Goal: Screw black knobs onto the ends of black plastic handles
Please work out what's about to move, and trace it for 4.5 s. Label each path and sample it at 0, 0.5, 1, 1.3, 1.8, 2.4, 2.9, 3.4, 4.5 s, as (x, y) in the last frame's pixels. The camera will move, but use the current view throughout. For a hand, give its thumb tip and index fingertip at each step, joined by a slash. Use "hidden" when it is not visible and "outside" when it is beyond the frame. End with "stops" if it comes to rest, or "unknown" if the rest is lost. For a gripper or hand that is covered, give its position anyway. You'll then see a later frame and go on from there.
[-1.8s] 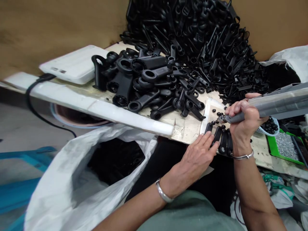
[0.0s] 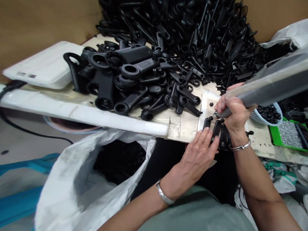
gray electric screwdriver: (265, 89) outside outside outside outside outside outside outside hidden
bunch of black handles with knobs: (218, 132) (218, 132) (221, 135) (221, 135) (220, 135) (220, 132) (224, 131) (227, 133) (192, 141)
left hand: (215, 149)/(217, 137) (215, 134)/(220, 123) (233, 131)/(239, 120) (241, 134)/(251, 124) (246, 138)/(254, 132) (246, 136)/(240, 129) (246, 132)/(239, 125) (255, 131)/(243, 124) (190, 140)/(184, 131)
right hand: (220, 94)/(227, 105) outside outside (304, 160)/outside outside outside (295, 181)/(304, 180) (253, 167)/(241, 153) (211, 178)/(210, 155)

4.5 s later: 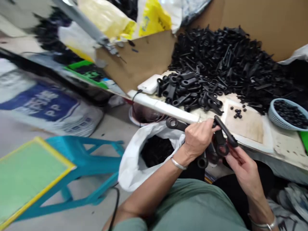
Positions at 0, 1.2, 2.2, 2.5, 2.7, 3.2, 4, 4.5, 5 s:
bunch of black handles with knobs: (212, 140) (199, 98) hidden hidden hidden hidden hidden hidden hidden
black plastic handle: hidden (215, 107) (246, 131) (246, 129) (246, 126) (246, 126) (246, 131) (250, 132) (251, 137)
black plastic handle: hidden hidden (210, 98) (213, 105) (220, 114) (238, 130) (235, 125) (246, 127) (244, 137)
left hand: (211, 125)/(206, 121) (204, 109)/(205, 110) (205, 104)/(205, 102) (205, 107)/(200, 108) (211, 115)/(205, 115) (226, 134)/(230, 125) (232, 135)/(229, 137) (247, 141)/(242, 143) (247, 131)/(256, 129)
right hand: (226, 154)/(226, 141) (219, 115)/(219, 113) (248, 136)/(250, 137) (249, 136)/(252, 134) (238, 135)/(239, 128) (239, 138)/(234, 131) (252, 141)/(248, 135) (252, 142)/(248, 140) (244, 143)/(250, 138)

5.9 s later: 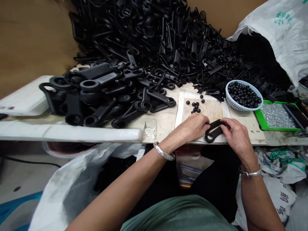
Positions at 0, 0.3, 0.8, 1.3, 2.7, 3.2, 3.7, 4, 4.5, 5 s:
black plastic handle: (217, 132) (229, 136) (229, 134) (233, 136) (227, 133) stops
black plastic handle: (213, 126) (217, 135) (224, 130) (223, 128) (217, 130) stops
black plastic handle: hidden hidden hidden hidden (187, 115) (208, 128) (209, 129) (210, 131) (212, 133) (213, 131)
black plastic handle: hidden hidden hidden hidden (148, 108) (169, 125) (180, 135) (182, 137) (205, 134) (206, 136)
left hand: (207, 125)/(208, 129) (209, 137)/(212, 136) (219, 137)/(216, 135) (224, 134)/(222, 133) (156, 116)/(163, 105) (181, 128)/(181, 116) (190, 119)/(193, 134) (188, 118)/(197, 138) (204, 138)/(205, 128) (209, 152)/(205, 128)
right hand: (223, 124)/(219, 120) (228, 123)/(222, 119) (228, 123)/(223, 120) (230, 124)/(225, 121) (190, 117)/(187, 112) (210, 138)/(206, 127) (213, 134)/(211, 130) (212, 135)/(212, 129) (220, 147)/(221, 137) (215, 143)/(216, 136)

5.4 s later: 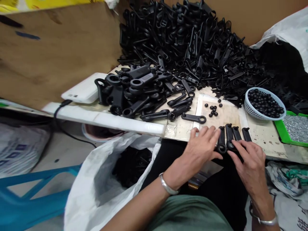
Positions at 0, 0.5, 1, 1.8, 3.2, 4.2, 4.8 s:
black plastic handle: (247, 135) (247, 135) (247, 135) (247, 135) (247, 135) (254, 137) (251, 137)
black plastic handle: (230, 137) (230, 132) (230, 132) (230, 132) (230, 132) (232, 130) (228, 130)
black plastic handle: (221, 140) (222, 132) (222, 132) (222, 132) (222, 132) (224, 132) (220, 130)
black plastic handle: (193, 118) (208, 128) (209, 130) (213, 130) (212, 133) stops
black plastic handle: (179, 112) (179, 112) (183, 110) (197, 129) (199, 134) stops
left hand: (219, 149)/(217, 129) (203, 129)/(211, 124) (181, 113)/(180, 115) (200, 131)/(194, 117) (201, 124)/(203, 120) (230, 150)/(237, 146) (226, 151)/(234, 145)
right hand: (232, 150)/(233, 142) (233, 153)/(232, 141) (214, 143)/(211, 136) (207, 140)/(211, 141) (216, 153)/(212, 147) (241, 152)/(241, 142) (239, 152)/(238, 142)

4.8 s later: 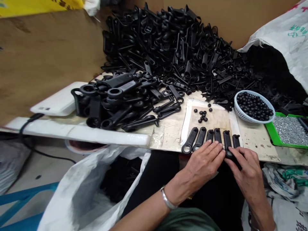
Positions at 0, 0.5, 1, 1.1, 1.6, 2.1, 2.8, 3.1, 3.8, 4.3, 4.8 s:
black plastic handle: (237, 142) (237, 142) (237, 142) (237, 142) (240, 142) (240, 141) (244, 144) (239, 142) (237, 147) stops
small black ball knob: (210, 110) (210, 110) (224, 115) (229, 120) (243, 135) (241, 137) (238, 138) (241, 136) (241, 136) hidden hidden
small black ball knob: hidden hidden (206, 120) (206, 120) (206, 120) (206, 120) (206, 120) (206, 120) (206, 120) (211, 118) (234, 130)
left hand: (216, 159)/(225, 152) (210, 157)/(217, 150) (223, 162)/(226, 155) (230, 164)/(234, 157) (237, 163)/(244, 155) (235, 163)/(243, 155) (237, 161)/(243, 156) (237, 161)/(243, 155) (235, 163)/(241, 151) (230, 157)/(234, 148) (229, 158)/(234, 150)
right hand: (230, 159)/(229, 149) (218, 115)/(214, 113) (222, 118)/(219, 114) (229, 123)/(226, 119) (243, 136)/(238, 133) (242, 139)/(240, 140) (238, 139)/(234, 139) (244, 139)/(239, 129) (232, 125)/(229, 121) (212, 120)/(209, 118) (234, 133)/(230, 127)

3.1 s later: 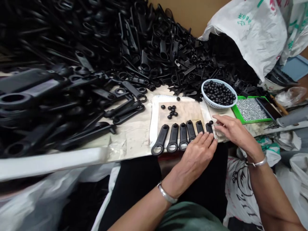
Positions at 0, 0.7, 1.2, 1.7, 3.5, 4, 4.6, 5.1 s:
black plastic handle: (209, 129) (206, 134) stops
small black ball knob: (176, 114) (176, 114) (179, 111) (202, 119) hidden hidden (198, 120) (199, 121)
left hand: (211, 146)/(216, 139) (209, 148)/(212, 137) (203, 145)/(207, 135) (203, 146)/(207, 137) unknown
right hand: (215, 125)/(209, 116) (201, 114)/(198, 111) (181, 113)/(178, 112) (203, 121)/(199, 117) unknown

